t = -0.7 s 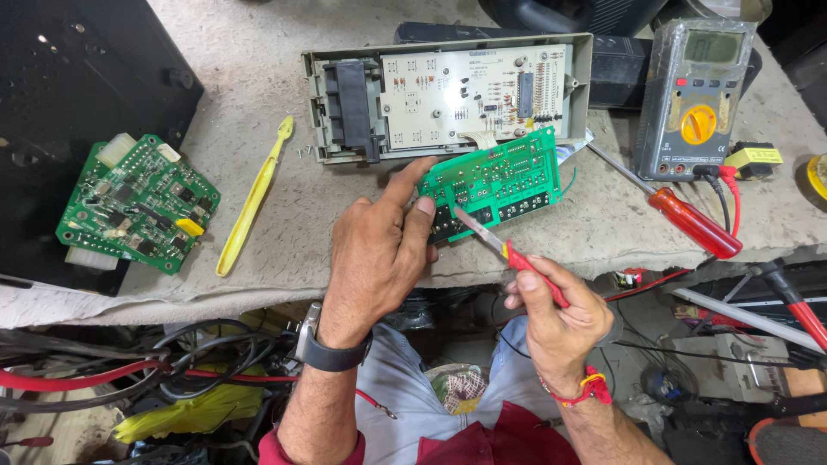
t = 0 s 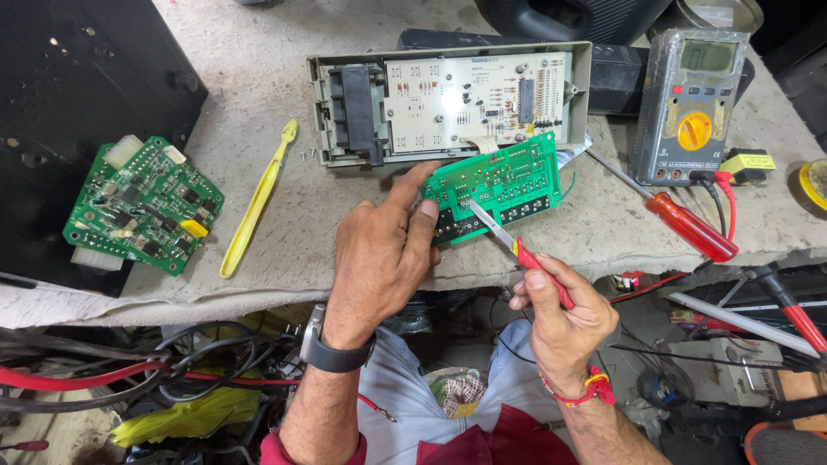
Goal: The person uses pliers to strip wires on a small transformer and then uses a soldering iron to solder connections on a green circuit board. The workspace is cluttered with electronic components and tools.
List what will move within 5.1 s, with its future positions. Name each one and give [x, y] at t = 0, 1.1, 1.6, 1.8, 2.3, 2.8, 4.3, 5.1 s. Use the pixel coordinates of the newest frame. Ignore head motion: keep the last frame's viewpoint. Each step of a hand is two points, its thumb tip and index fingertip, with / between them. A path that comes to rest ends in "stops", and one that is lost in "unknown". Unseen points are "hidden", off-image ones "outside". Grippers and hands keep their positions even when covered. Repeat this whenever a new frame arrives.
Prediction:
red-handled scraping blade: [522, 254] [520, 259] [531, 258] [517, 264] [523, 259] [536, 263] [514, 285] [524, 289]
right hand: [537, 274]/[539, 257] [531, 273]/[547, 266] [535, 272]/[553, 266] [527, 279]/[547, 271] [531, 276]/[548, 268] [541, 280]/[560, 273] [522, 301]/[543, 294] [525, 304]/[545, 296]

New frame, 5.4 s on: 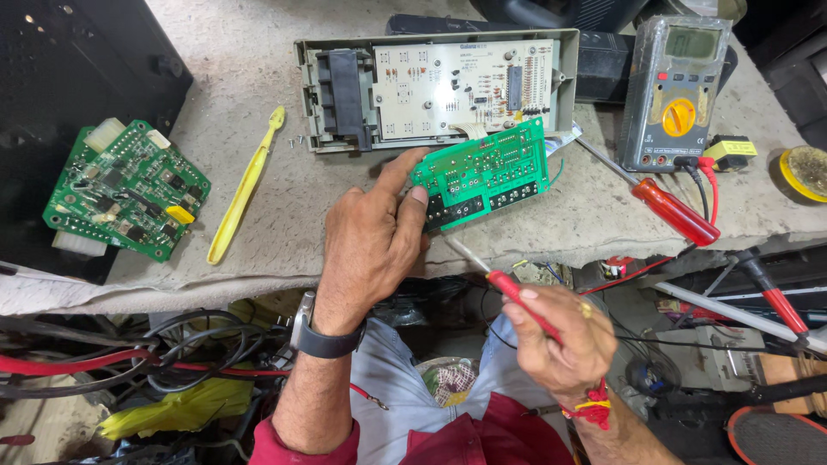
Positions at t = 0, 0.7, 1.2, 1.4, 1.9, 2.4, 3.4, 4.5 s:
red-handled scraping blade: [501, 283] [518, 274] [514, 270] [524, 259] [524, 261] [515, 270] [500, 285] [822, 181]
rectangular green circuit board: [482, 174] [482, 174] [482, 174] [481, 174] [484, 173] [483, 175] [481, 174] [478, 193]
left hand: [419, 191]/[424, 149] [420, 190]/[426, 148] [419, 190]/[424, 144] [418, 191]/[424, 148] [419, 192]/[426, 146] [419, 189]/[423, 145] [423, 187]/[417, 146] [427, 251]/[382, 198]
right hand: [511, 296]/[531, 288] [520, 289]/[539, 282] [523, 284]/[545, 275] [523, 281]/[547, 272] [526, 281]/[548, 274] [528, 287]/[549, 274] [514, 302]/[535, 290] [819, 204]/outside

